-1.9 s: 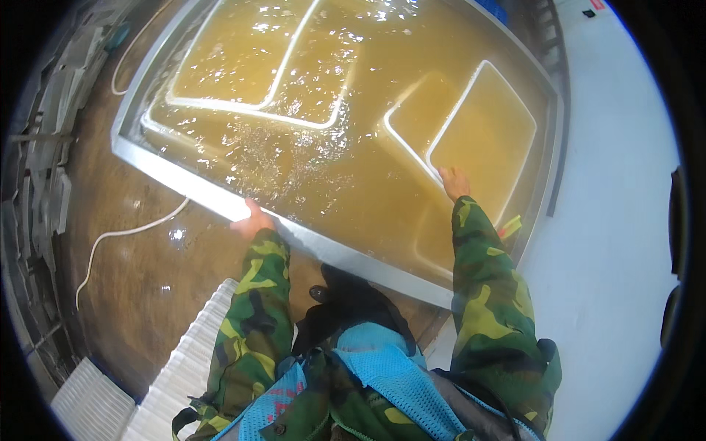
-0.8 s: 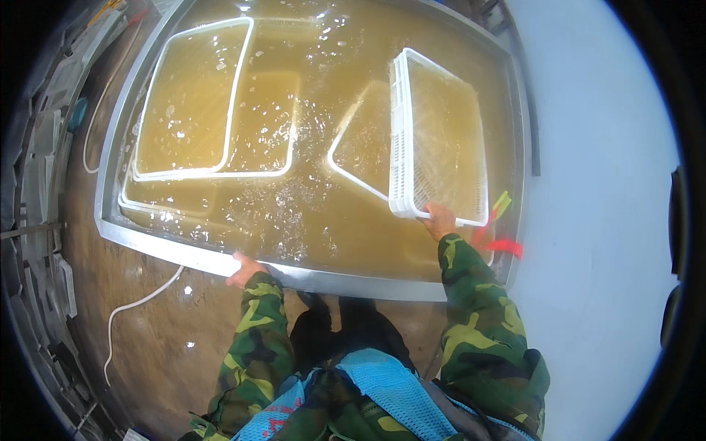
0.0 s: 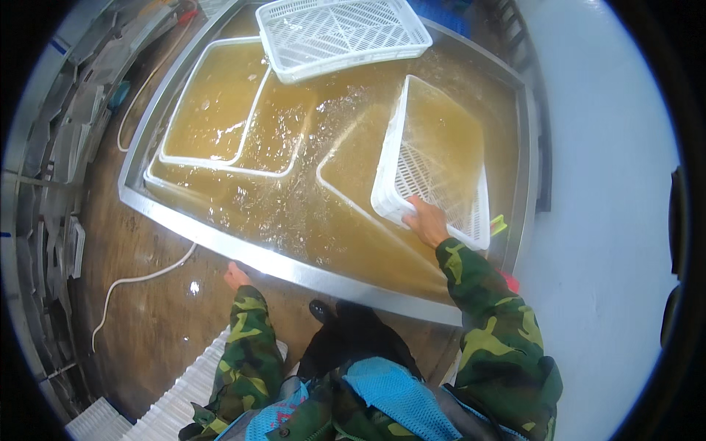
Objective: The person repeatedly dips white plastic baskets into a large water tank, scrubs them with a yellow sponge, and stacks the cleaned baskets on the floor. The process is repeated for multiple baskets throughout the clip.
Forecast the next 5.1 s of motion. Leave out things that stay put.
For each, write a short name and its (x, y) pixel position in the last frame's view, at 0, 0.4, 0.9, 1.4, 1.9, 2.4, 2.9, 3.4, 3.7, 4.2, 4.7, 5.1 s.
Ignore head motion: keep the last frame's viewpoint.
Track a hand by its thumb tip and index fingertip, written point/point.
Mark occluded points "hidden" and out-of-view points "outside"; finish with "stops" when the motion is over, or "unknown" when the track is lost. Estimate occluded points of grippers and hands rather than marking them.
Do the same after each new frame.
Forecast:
white perforated plastic basket: (432, 165) (438, 179) (430, 178) (430, 171) (455, 157) (323, 128) (129, 177) (143, 235) hidden hidden hidden hidden
left hand: (237, 264)/(241, 267) (264, 356)/(260, 357) (278, 365)/(274, 366) (281, 366)/(275, 367) (288, 348)/(288, 350) (281, 346)/(285, 349) (292, 382)/(295, 383) (293, 381)/(295, 381) (292, 375)/(294, 375) (299, 379)/(299, 379) (300, 387)/(301, 387) (283, 380)/(283, 379)
right hand: (413, 224)/(418, 211) (414, 243)/(420, 236) (406, 245)/(410, 226) (408, 226)/(407, 208) (472, 156)/(470, 137) (545, 41)/(515, 11) (231, 190)/(226, 186) (196, 237)/(191, 207) unknown

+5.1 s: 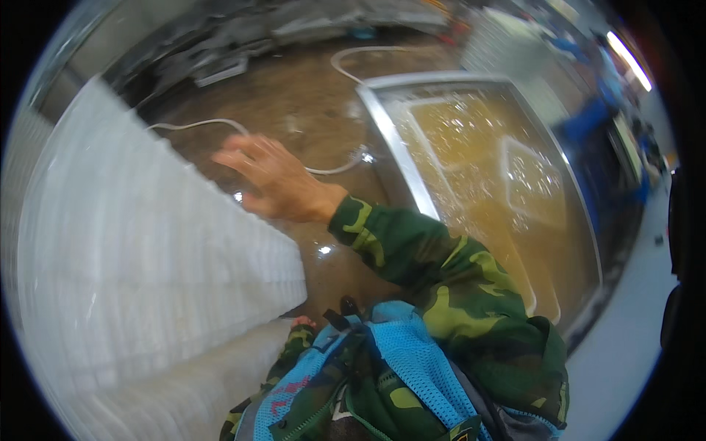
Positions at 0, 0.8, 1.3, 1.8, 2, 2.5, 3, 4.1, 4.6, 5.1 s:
white perforated plastic basket: (534, 182) (546, 182) (546, 184) (548, 195) (547, 196) (540, 197) (539, 195) (528, 200) (534, 193) (544, 187)
left hand: (307, 318)/(307, 317) (399, 216)/(378, 213) (424, 186)/(406, 191) (420, 186)/(401, 193) unknown
right hand: (251, 197)/(228, 160) (510, 213)/(519, 211) (516, 220)/(516, 217) (527, 236)/(533, 234) (520, 233)/(524, 233) (523, 238)/(526, 240) (512, 233)/(513, 234) (512, 254)/(513, 252) (493, 239)/(498, 234) (537, 207)/(546, 204)

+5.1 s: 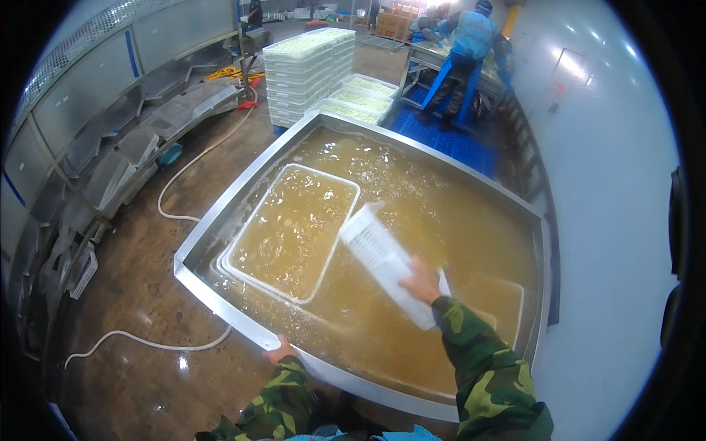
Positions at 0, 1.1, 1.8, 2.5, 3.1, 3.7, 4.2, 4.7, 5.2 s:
white perforated plastic basket: (395, 265) (493, 302) (337, 108) (204, 132) (234, 230) (133, 243) (184, 252) (193, 257) (167, 256)
left hand: (280, 335)/(267, 350) (356, 356)/(349, 351) (222, 356)/(222, 357) (198, 364)/(199, 367) (197, 384)/(197, 386) (124, 334)/(134, 331) (188, 328)/(184, 321) (197, 334)/(191, 320) (165, 312)/(163, 310)
right hand: (402, 281)/(411, 266) (514, 316)/(515, 304) (428, 240)/(428, 224) (264, 162)/(281, 146) (297, 253)/(299, 245) (187, 281)/(178, 276) (237, 321)/(229, 314) (249, 315)/(250, 292) (229, 270)/(217, 255)

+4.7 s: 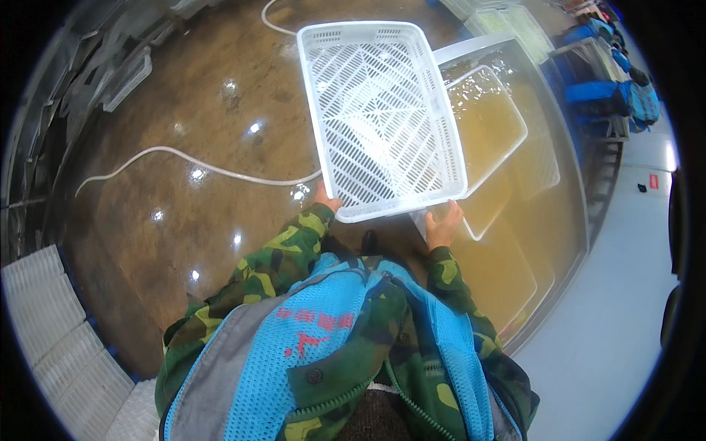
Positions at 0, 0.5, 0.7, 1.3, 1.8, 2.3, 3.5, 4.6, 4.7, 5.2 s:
white perforated plastic basket: (381, 121) (369, 116) (329, 86) hidden hidden hidden hidden hidden hidden hidden
white perforated plastic basket: (485, 127) hidden hidden hidden hidden hidden (431, 31) (457, 64) (452, 70) (468, 62)
left hand: (341, 201)/(334, 181) (330, 175)/(318, 169) (308, 149)/(298, 152) (302, 306)/(283, 280) (268, 377)/(251, 360) (253, 379)/(234, 357) (318, 133)/(323, 136) (333, 74)/(335, 79) (327, 79)/(328, 85) (352, 101)/(351, 106)
right hand: (429, 215)/(446, 199) (439, 170)/(437, 150) (422, 106)/(415, 83) unknown

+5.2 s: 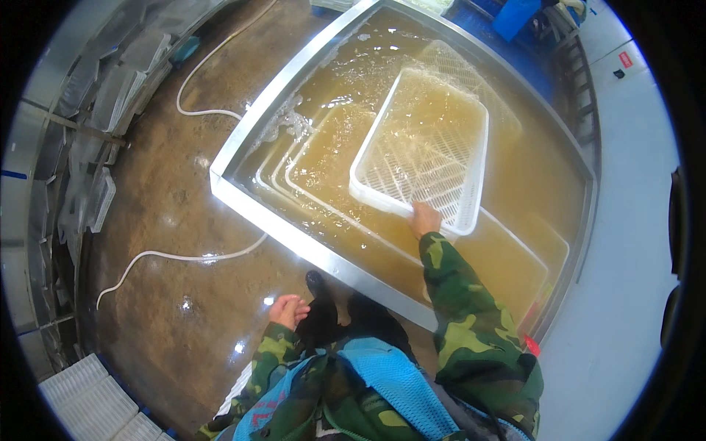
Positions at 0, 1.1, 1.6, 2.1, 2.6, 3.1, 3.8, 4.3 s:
white perforated plastic basket: (421, 152) (505, 155) (421, 4) (312, 126) (240, 161) (259, 189) (298, 182) (334, 165)
left hand: (293, 299)/(296, 299) (297, 278)/(300, 277) (266, 278)/(271, 277) (251, 282)/(255, 281) (231, 280)/(240, 276) (261, 276)/(255, 273) (260, 239)/(260, 227) (289, 203)/(294, 197)
right hand: (411, 217)/(415, 211) (564, 168)/(561, 166) (534, 127)/(524, 106) (385, 158)/(386, 148) (301, 235)/(298, 224) (322, 254)/(319, 253) (330, 270)/(324, 257) (340, 225)/(339, 218)

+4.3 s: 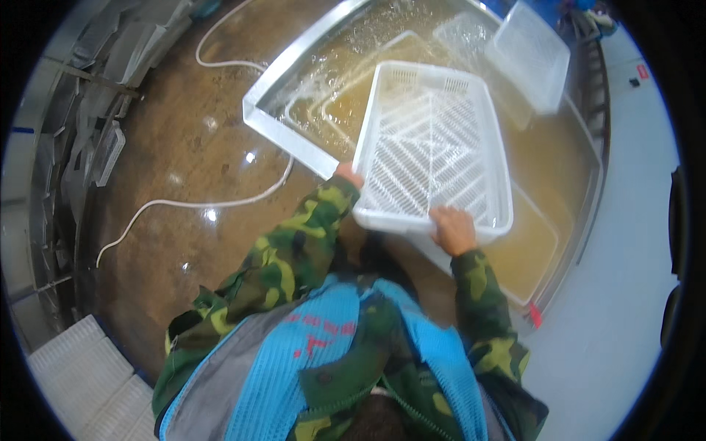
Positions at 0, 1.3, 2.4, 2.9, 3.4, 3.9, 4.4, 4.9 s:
white perforated plastic basket: (432, 150) (424, 207) (493, 237) (553, 277) (528, 279) (541, 291) (384, 308) (296, 303)
left hand: (360, 185)/(364, 178) (386, 252)/(387, 241) (444, 264)/(446, 260) (485, 298)/(495, 288) (474, 309)/(478, 301) (491, 304)/(492, 304) (399, 324)/(385, 313) (334, 332)/(330, 330)
right hand: (435, 230)/(437, 221) (456, 266)/(455, 268) (495, 297)/(491, 296) (533, 363)/(532, 361) (523, 336)/(520, 333) (531, 355)/(530, 355) (496, 357)/(474, 364) (382, 322)/(370, 318)

